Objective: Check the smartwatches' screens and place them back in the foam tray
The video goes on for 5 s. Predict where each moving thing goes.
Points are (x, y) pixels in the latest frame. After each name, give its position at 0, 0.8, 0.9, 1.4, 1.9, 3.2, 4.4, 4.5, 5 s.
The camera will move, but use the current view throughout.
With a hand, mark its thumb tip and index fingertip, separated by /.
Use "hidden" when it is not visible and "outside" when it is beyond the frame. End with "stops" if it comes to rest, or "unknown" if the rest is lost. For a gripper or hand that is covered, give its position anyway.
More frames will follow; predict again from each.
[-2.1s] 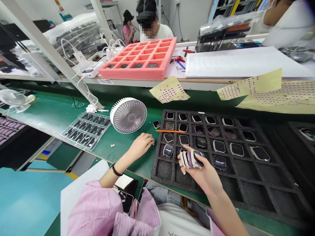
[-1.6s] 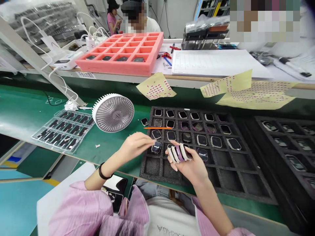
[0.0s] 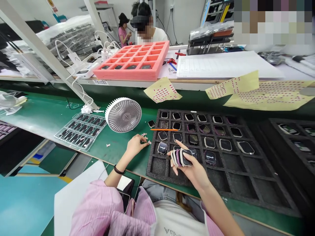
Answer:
stack of silver and purple smartwatches: (183, 157) (187, 154) (188, 154) (191, 155) (189, 158) (179, 152) (185, 151) (185, 151) (185, 154)
left hand: (148, 143)/(146, 143) (177, 147)/(177, 144) (179, 146)/(179, 144) (183, 149)/(184, 146) (179, 150)/(181, 146) (143, 142)/(146, 142) (178, 149)/(181, 145) (177, 149)/(181, 145) (174, 159)/(180, 148)
right hand: (182, 152)/(176, 139) (187, 152)/(190, 134) (187, 152)/(193, 136) (190, 159)/(202, 141) (186, 162)/(200, 143) (179, 148)/(178, 133) (181, 155)/(196, 138) (181, 155)/(196, 138) (184, 155)/(197, 140)

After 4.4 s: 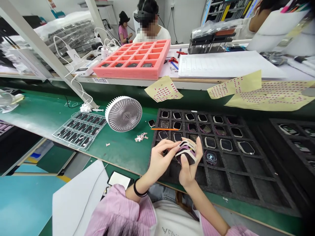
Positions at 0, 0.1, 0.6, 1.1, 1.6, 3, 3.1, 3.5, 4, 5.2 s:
stack of silver and purple smartwatches: (187, 151) (187, 151) (187, 154) (184, 151) (185, 149) (195, 151) (196, 151) (198, 143) (194, 137) (202, 136)
left hand: (180, 149)/(183, 144) (178, 148)/(183, 145) (176, 159)/(182, 148) (153, 140)/(155, 137) (150, 135)/(151, 136) (183, 151)/(192, 143) (187, 153)/(196, 145) (194, 145)/(206, 133) (198, 145)/(199, 130) (185, 131)/(191, 124)
right hand: (183, 155)/(198, 138) (183, 155)/(198, 138) (186, 155)/(199, 140) (184, 149)/(192, 135) (185, 146)/(190, 134) (193, 149)/(204, 136) (194, 148)/(204, 135) (191, 140)/(199, 120) (195, 136)/(189, 131) (196, 135)/(194, 132)

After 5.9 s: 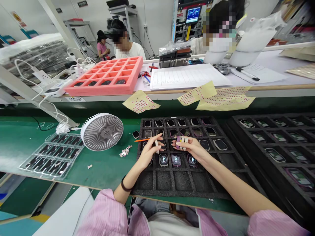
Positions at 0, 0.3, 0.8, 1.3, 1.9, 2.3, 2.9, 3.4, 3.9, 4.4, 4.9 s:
stack of silver and purple smartwatches: (182, 142) (181, 144) (181, 147) (183, 148) (211, 153) hidden hidden hidden hidden hidden hidden
orange stick tool: (145, 140) (145, 140) (145, 140) (145, 140) (145, 140) (145, 140) (145, 140) (152, 139) (132, 156) (149, 161) (151, 163)
silver smartwatch: (148, 159) (148, 159) (148, 159) (148, 159) (148, 159) (148, 159) (148, 159) (148, 159) (148, 162) (157, 162) (158, 163)
silver smartwatch: (157, 145) (146, 163) (147, 161) (147, 161) (145, 180) stops
purple smartwatch: hidden hidden hidden hidden hidden (207, 154) (185, 168) (165, 180) stops
silver smartwatch: hidden hidden hidden hidden hidden (228, 153) (228, 161) stops
left hand: (160, 146)/(162, 133) (148, 171)/(149, 156) (149, 180)/(154, 167) (148, 178)/(151, 164) (212, 162)/(218, 145) (214, 166)/(214, 151) (172, 196)/(178, 181) (151, 138)/(152, 137) (129, 158)/(134, 159) (148, 163)/(153, 170) (150, 164)/(156, 171)
right hand: (176, 143)/(175, 138) (175, 147)/(173, 140) (175, 152)/(174, 143) (176, 154)/(174, 144) (218, 151)/(207, 147) (223, 149)/(218, 146) (197, 168)/(191, 159) (155, 160)/(156, 159) (143, 166)/(145, 160) (153, 149)/(154, 155) (153, 150)/(157, 156)

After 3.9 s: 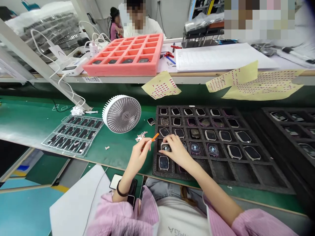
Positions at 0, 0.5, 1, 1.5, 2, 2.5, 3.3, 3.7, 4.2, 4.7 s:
orange stick tool: (154, 139) (174, 145) (177, 147) (177, 148) (175, 145) (140, 136) (165, 140) (182, 144) (182, 143) (158, 137)
silver smartwatch: (166, 147) (183, 145) (187, 147) (187, 148) (183, 145) (172, 142) hidden hidden hidden (163, 145)
silver smartwatch: hidden hidden hidden hidden hidden hidden (180, 142) (187, 141) stops
left hand: (150, 142)/(154, 143) (171, 147)/(174, 154) (174, 148)/(177, 156) (176, 149)/(177, 158) (173, 145)/(174, 156) (146, 133)/(144, 142) (166, 142)/(166, 143) (181, 144)/(181, 155) (181, 144)/(180, 156) (164, 136)/(159, 144)
right hand: (160, 151)/(162, 146) (178, 134)/(178, 140) (180, 134)/(182, 141) (180, 137)/(182, 143) (177, 133)/(177, 138) (169, 135)/(170, 136) (177, 142)/(180, 141) (184, 133)/(185, 135) (184, 133)/(184, 140) (183, 137)/(182, 137)

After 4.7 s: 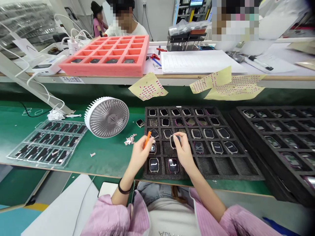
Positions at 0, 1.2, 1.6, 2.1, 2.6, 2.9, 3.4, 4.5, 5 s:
orange stick tool: (147, 140) (183, 148) (178, 142) (135, 140) (186, 146) (187, 149) (195, 148) (186, 148) (137, 140)
silver smartwatch: (175, 141) (170, 146) stops
purple smartwatch: (199, 147) hidden hidden hidden (202, 144) (201, 145) (202, 147) (192, 149) (202, 145)
left hand: (153, 139)/(148, 147) (183, 149)/(182, 158) (181, 144)/(178, 155) (139, 139)/(137, 143) (183, 147)/(185, 148) (189, 149)/(190, 154) (197, 151)/(194, 161) (197, 148)/(189, 154) (141, 139)/(138, 143)
right hand: (171, 138)/(171, 138) (186, 138)/(187, 141) (184, 139)/(184, 141) (188, 143)/(185, 140) (196, 141)/(199, 141) (202, 137)/(200, 137) (201, 139)/(196, 141) (193, 140)/(191, 141) (204, 140)/(203, 139)

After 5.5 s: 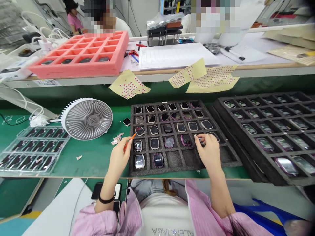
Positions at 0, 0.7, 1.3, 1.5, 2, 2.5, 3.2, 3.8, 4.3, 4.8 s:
orange stick tool: (130, 140) (129, 144) (142, 165) (140, 175) (150, 163) (131, 174) (137, 168) (169, 146) (167, 146) (159, 143)
silver smartwatch: (201, 140) (200, 139) (200, 139) (200, 139) (200, 139) (200, 139) (199, 139) (175, 143) (171, 143) (167, 145)
left hand: (131, 141)/(133, 140) (130, 146)/(132, 145) (138, 168)/(143, 165) (134, 176)/(138, 179) (145, 166)/(148, 167) (130, 174)/(137, 169) (134, 168)/(142, 162) (165, 150)/(169, 159) (165, 148)/(167, 159) (166, 143)/(162, 150)
right hand: (196, 136)/(196, 139) (212, 140)/(209, 137) (165, 171)/(154, 163) (172, 174)/(162, 168) (196, 151)/(194, 144) (211, 148)/(207, 142) (199, 135)/(202, 138) (175, 136)/(173, 135) (168, 133)/(169, 138) (166, 138)/(166, 137)

